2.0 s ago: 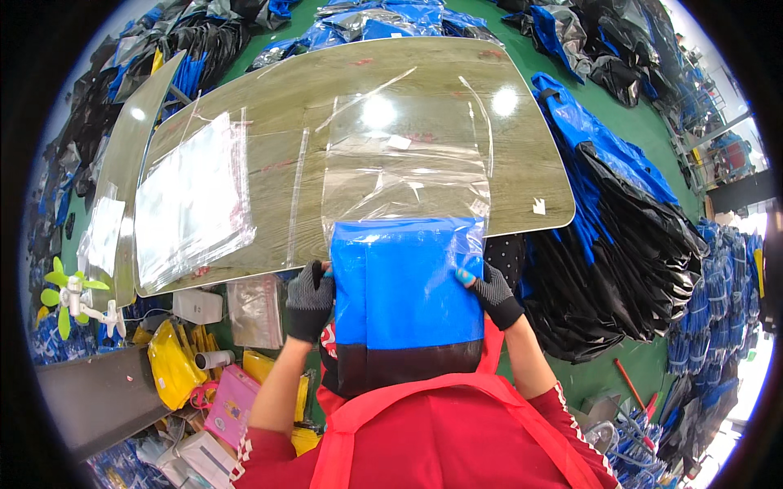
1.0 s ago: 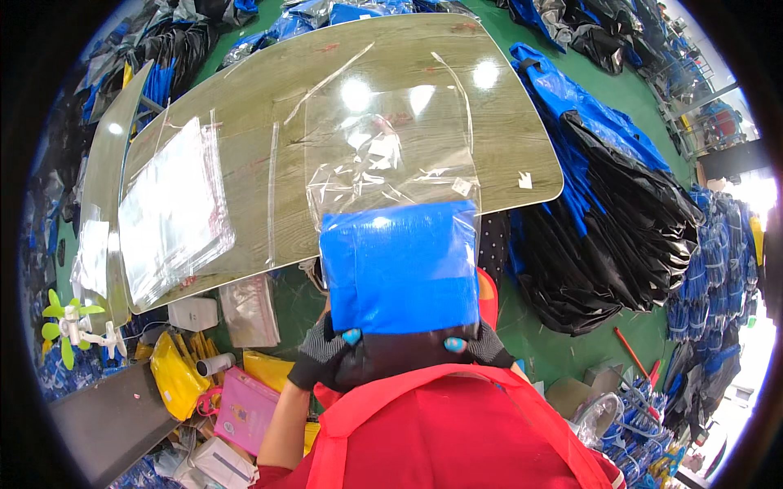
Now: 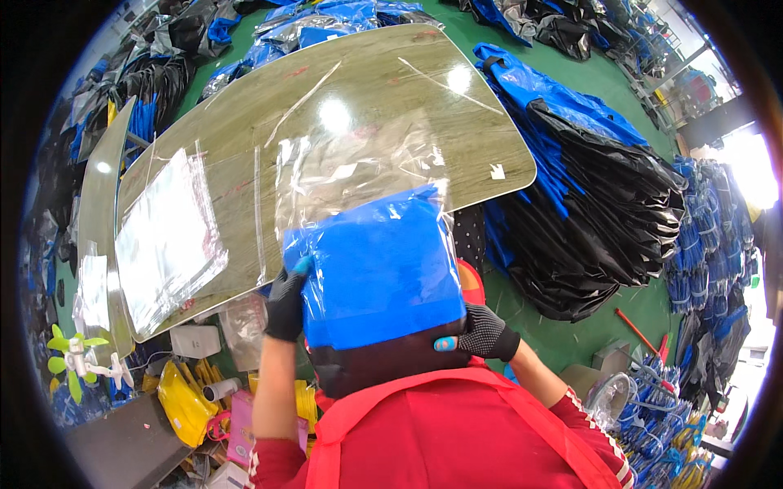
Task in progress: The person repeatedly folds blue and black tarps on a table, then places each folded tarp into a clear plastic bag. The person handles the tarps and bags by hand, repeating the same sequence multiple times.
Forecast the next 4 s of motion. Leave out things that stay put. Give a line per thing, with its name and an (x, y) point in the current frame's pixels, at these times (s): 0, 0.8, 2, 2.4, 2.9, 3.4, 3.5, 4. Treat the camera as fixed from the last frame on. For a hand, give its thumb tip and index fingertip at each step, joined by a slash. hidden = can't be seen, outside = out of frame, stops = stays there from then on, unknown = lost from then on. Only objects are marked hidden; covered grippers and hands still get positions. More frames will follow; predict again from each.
folded blue and black tarp: (382, 291) (377, 292) (366, 286) (368, 168) (404, 121) (371, 120) (369, 106) (368, 55)
clear plastic bag: (365, 214) (369, 227) (355, 244) (337, 149) (403, 122) (371, 115) (370, 101) (365, 33)
left hand: (307, 273)/(316, 265) (316, 298)/(324, 279) (340, 368)/(331, 326) (365, 274)/(369, 265) (323, 178)/(293, 121) (239, 137)/(263, 121) (233, 122)/(259, 112) (187, 50)/(211, 46)
right hand: (443, 344)/(436, 318) (436, 327)/(429, 303) (436, 359)/(430, 311) (444, 210)/(453, 164) (481, 144)/(507, 86) (459, 97)/(462, 103) (455, 82)/(460, 84) outside

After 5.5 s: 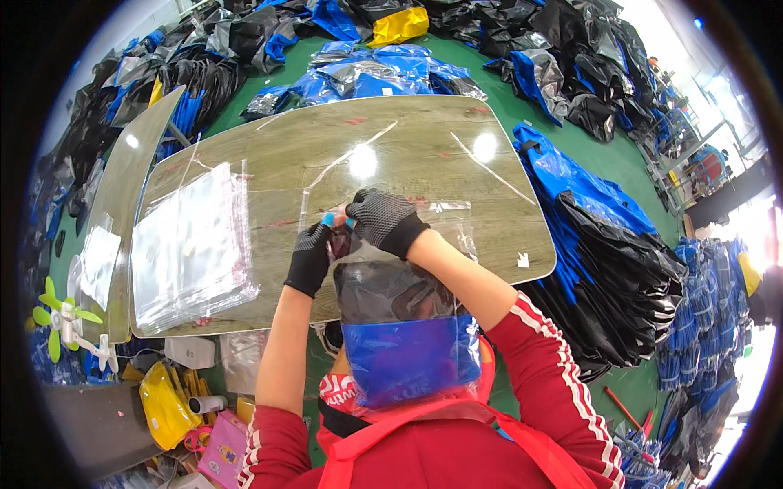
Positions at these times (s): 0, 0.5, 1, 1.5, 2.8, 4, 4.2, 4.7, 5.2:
folded blue and black tarp: (406, 330) (410, 329) (401, 320) (401, 64) stops
clear plastic bag: (401, 306) (409, 313) (402, 318) (401, 64) stops
blue and black tarp with straps: (599, 232) (599, 232) (599, 232) (599, 232) (505, 268) (410, 258) (414, 253) (419, 253) (364, 245)
thin adhesive backing strip: (398, 208) (543, 125) (475, 202) (475, 202) hidden hidden hidden hidden hidden
left hand: (331, 218)/(344, 224) (321, 221)/(337, 221) (304, 235)/(325, 232) (330, 261)/(348, 239) (332, 216)/(343, 210) (207, 270)/(206, 268) (239, 208)/(244, 221) (283, 210)/(280, 196) (190, 226)/(182, 231)
right hand: (362, 219)/(358, 210) (534, 115)/(533, 120) (473, 205)/(457, 209) (501, 262)/(485, 238) (641, 302)/(652, 296) (559, 240)/(570, 248) (530, 256)/(542, 260) (550, 258)/(546, 262) (582, 263)/(577, 266)

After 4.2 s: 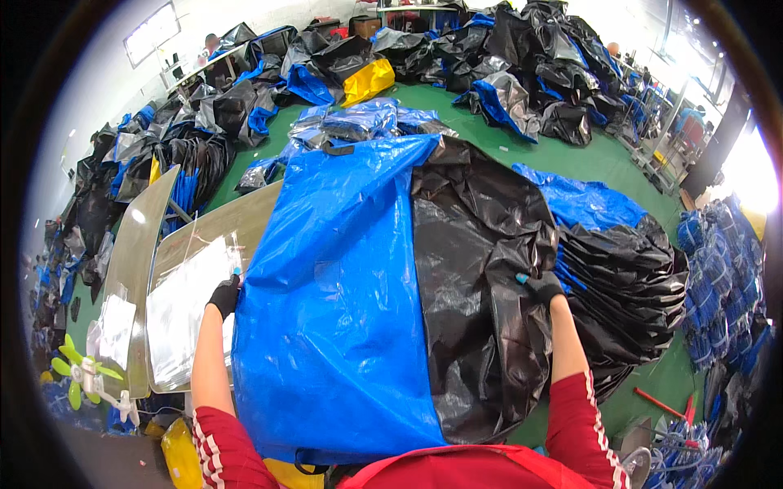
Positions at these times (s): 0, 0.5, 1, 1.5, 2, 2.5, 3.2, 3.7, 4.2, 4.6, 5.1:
blue and black tarp with straps: (404, 300) (407, 293) (360, 290) (368, 282) (399, 266) (401, 285) (366, 314) (360, 288) (380, 273) (367, 303) (372, 307)
left hand: (237, 277)/(244, 288) (275, 275)/(272, 262) (197, 295)/(191, 299) (398, 313)/(394, 276) (455, 298)/(454, 264) (484, 312)/(495, 282) (221, 440)/(215, 444) (407, 347)/(403, 303) (393, 295)/(391, 257) (409, 326)/(404, 288) (175, 321)/(159, 299)
right hand: (517, 279)/(531, 280) (537, 275)/(534, 281) (567, 272)/(565, 277) (477, 193)/(481, 185) (524, 277)/(538, 297) (517, 271)/(519, 243) (485, 272)/(492, 236) (445, 166)/(451, 136) (480, 310)/(458, 288) (502, 323)/(479, 312) (510, 324)/(499, 317)

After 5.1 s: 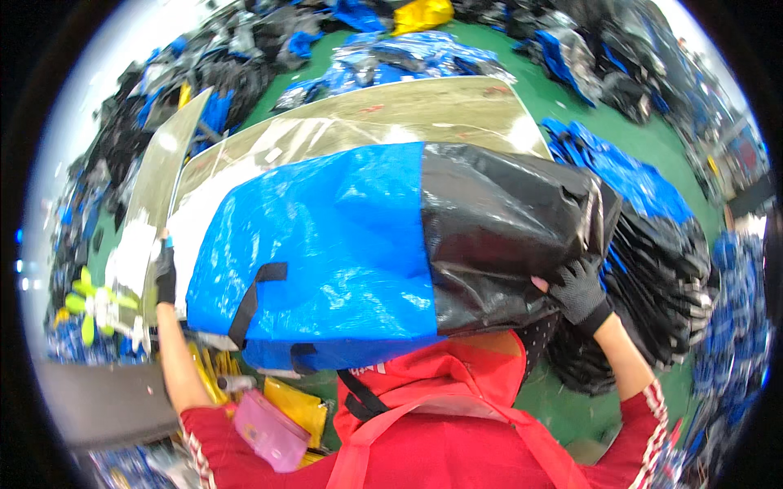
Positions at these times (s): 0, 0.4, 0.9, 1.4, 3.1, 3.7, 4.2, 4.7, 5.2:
blue and black tarp with straps: (410, 244) (428, 255) (437, 245) (457, 246) (446, 272) (445, 258) (407, 275) (407, 269) (425, 268)
left hand: (193, 244)/(178, 222) (312, 331)/(314, 283) (419, 299)/(437, 264) (551, 248)/(569, 214) (509, 263)/(531, 230) (508, 293)/(525, 288) (248, 321)/(248, 305) (234, 304)/(230, 294) (239, 265)/(221, 264)
right hand: (549, 289)/(539, 279) (481, 246)/(484, 204) (514, 224)/(520, 195) (598, 235)/(601, 237) (540, 327)/(536, 302) (500, 221)/(506, 222) (509, 213)/(516, 210) (507, 208)/(514, 206) (500, 205)/(511, 211)

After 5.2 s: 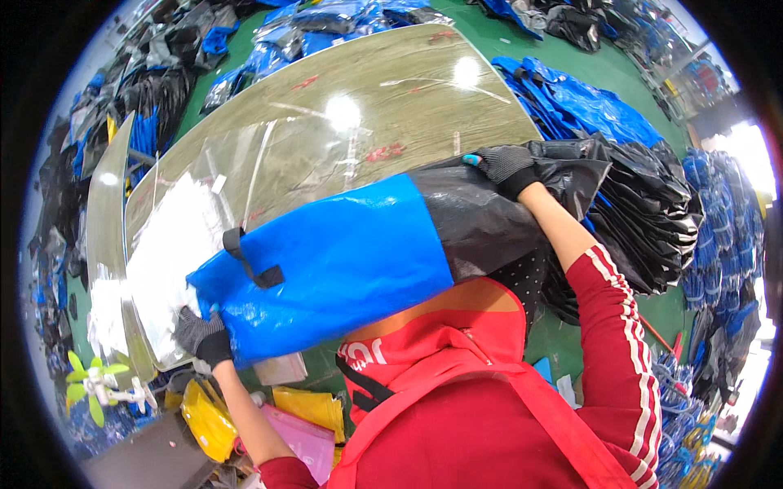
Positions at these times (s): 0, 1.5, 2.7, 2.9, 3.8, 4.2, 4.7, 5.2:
blue and black tarp with straps: (404, 244) (356, 252) (365, 261) (351, 264) (409, 222) (416, 231) (419, 222) (433, 267)
left hand: (208, 296)/(190, 301) (485, 218)/(478, 177) (244, 287)/(222, 268) (227, 328)/(211, 323) (500, 203)/(470, 162) (423, 248)/(389, 182) (472, 219)/(468, 165) (412, 188)/(420, 174)
right hand: (469, 158)/(480, 161) (469, 231)/(479, 183) (343, 241)/(360, 194) (309, 254)/(306, 218) (350, 302)/(336, 291) (358, 304)/(346, 290) (442, 326)/(435, 293) (502, 258)/(497, 239)

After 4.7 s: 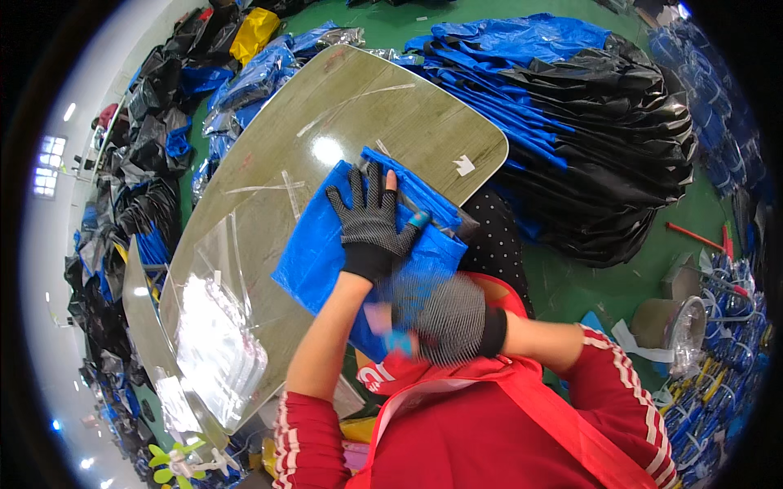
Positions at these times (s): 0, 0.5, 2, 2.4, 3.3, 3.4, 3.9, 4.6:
blue and black tarp with straps: (367, 244) (398, 279) (404, 290) (367, 340) (376, 336) (376, 336) (394, 325) (403, 319)
clear plastic bag: (245, 244) (245, 244) (272, 270) (276, 262) (301, 236) (302, 239) (333, 254) (341, 240)
left hand: (417, 219)/(389, 171) (350, 218)/(360, 197) (317, 271)/(318, 271) (317, 309)/(311, 304) (301, 318)/(296, 310) (308, 320)/(311, 312) (370, 371)/(356, 353) (335, 359)/(334, 355)
right hand: (413, 335)/(398, 306) (464, 243)/(440, 230) (454, 270)/(444, 246) (362, 221)/(365, 232) (406, 258)/(419, 261) (414, 256)/(422, 261) (441, 320)/(451, 302) (436, 272)/(432, 264)

